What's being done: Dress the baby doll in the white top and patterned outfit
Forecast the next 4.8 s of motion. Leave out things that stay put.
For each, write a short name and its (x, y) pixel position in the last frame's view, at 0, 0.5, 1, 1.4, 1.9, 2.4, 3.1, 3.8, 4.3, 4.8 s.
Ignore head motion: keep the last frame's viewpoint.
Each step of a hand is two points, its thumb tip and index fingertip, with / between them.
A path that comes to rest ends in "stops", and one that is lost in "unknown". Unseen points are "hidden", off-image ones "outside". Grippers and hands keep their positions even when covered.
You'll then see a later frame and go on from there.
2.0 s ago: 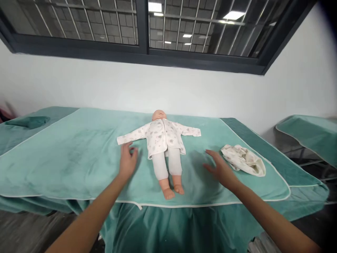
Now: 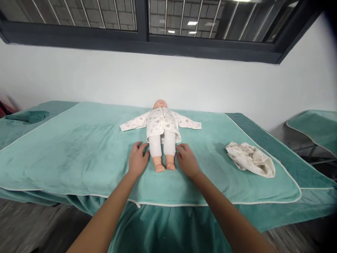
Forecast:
baby doll: (162, 131) (162, 131) (162, 131) (162, 131) (162, 131) (162, 131) (161, 132) (171, 194) stops
patterned baby pants: (250, 159) (250, 159) (250, 159) (250, 159) (250, 159) (250, 159) (244, 166) (162, 172) hidden hidden
left hand: (147, 151)/(148, 144) (148, 147)/(149, 139) (144, 148)/(148, 142) (149, 147)/(149, 145) (146, 148)/(149, 146) (148, 152)/(151, 149) (169, 170)/(168, 156) (128, 115)/(127, 122) (119, 104)/(109, 108) (140, 134)/(150, 125)
right hand: (180, 153)/(174, 148) (178, 144)/(177, 138) (182, 147)/(180, 142) (177, 147)/(175, 146) (177, 148)/(174, 147) (230, 154)/(230, 146) (233, 153)/(232, 152) (164, 132)/(180, 129) unknown

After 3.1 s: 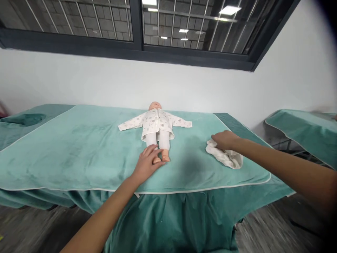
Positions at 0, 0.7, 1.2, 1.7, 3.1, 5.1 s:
baby doll: (157, 129) (161, 121) stops
patterned baby pants: (225, 155) (158, 141) (121, 173) (129, 173) (147, 172) (161, 154)
left hand: (164, 161)/(163, 150) (134, 110)/(132, 116) (134, 101)/(127, 104) (144, 120)/(149, 117) (142, 161)/(156, 144) (166, 143)/(167, 139)
right hand: (217, 146)/(216, 145) (158, 122)/(170, 121) (133, 133)/(141, 128) (141, 135)/(145, 128) (158, 118)/(146, 127) (175, 139)/(173, 139)

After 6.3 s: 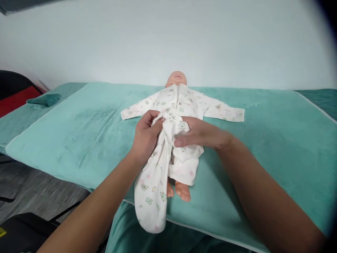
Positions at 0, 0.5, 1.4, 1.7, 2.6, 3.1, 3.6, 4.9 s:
patterned baby pants: (166, 159) (169, 163) (170, 156) (178, 152) (164, 186) (164, 191) (158, 181) (162, 163)
left hand: (168, 120)/(165, 123) (177, 140)/(176, 138) (168, 121)/(172, 120) (176, 139)/(177, 141) (153, 179)/(154, 163) (147, 192)/(146, 183) (135, 162)/(139, 162) (161, 135)/(170, 120)

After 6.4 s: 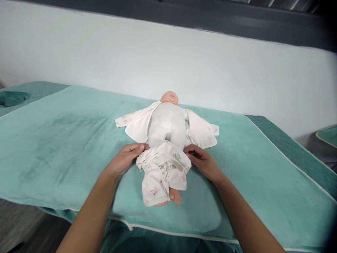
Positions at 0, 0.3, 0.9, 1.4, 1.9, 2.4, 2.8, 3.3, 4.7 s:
baby doll: (168, 131) (168, 131) (168, 131) (168, 131) (168, 131) (168, 131) (168, 131) (168, 131) (168, 124)
patterned baby pants: (164, 169) (164, 170) (163, 171) (164, 173) (167, 172) (167, 173) (166, 167) (166, 163) (166, 160)
left hand: (146, 149)/(150, 152) (147, 160)/(149, 158) (146, 163)/(147, 164) (146, 166)/(146, 169) (147, 172)/(148, 167) (145, 174)/(145, 170) (142, 148)/(141, 147) (148, 150)/(145, 149) (151, 147)/(151, 147)
right hand: (188, 153)/(186, 155) (185, 160)/(186, 160) (185, 162)/(186, 164) (186, 160)/(187, 161) (185, 153)/(185, 151) (189, 151)/(187, 142) (189, 150)/(182, 140) (185, 136)/(185, 140) (182, 141)/(178, 136)

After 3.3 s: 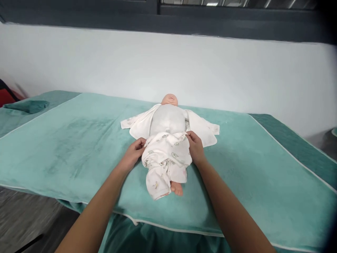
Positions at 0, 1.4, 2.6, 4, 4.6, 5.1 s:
baby doll: (168, 126) (168, 124) (172, 124) (169, 113) stops
patterned baby pants: (166, 160) (165, 157) (166, 156) (166, 152) (169, 152) (169, 152)
left hand: (150, 148)/(148, 147) (153, 145)/(153, 145) (155, 135)/(153, 130) (156, 123)/(158, 124) (156, 121)/(161, 121) (155, 117)/(156, 120)
right hand: (184, 135)/(185, 139) (181, 139)/(178, 135) (187, 133)/(187, 131) (184, 133)/(183, 128) (183, 124)/(191, 126) (183, 122)/(185, 121)

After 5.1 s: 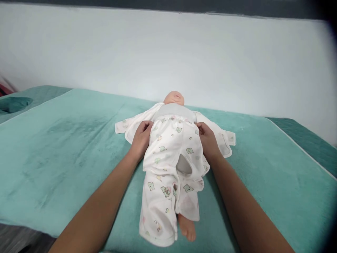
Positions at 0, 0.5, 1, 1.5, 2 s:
left hand: (154, 124)/(155, 127) (163, 125)/(157, 125) (155, 114)/(151, 115) (156, 110)/(156, 114) (156, 112)/(157, 112)
right hand: (190, 131)/(193, 129) (185, 127)/(188, 128) (181, 110)/(186, 112) (184, 112)/(186, 117) (185, 112)/(184, 111)

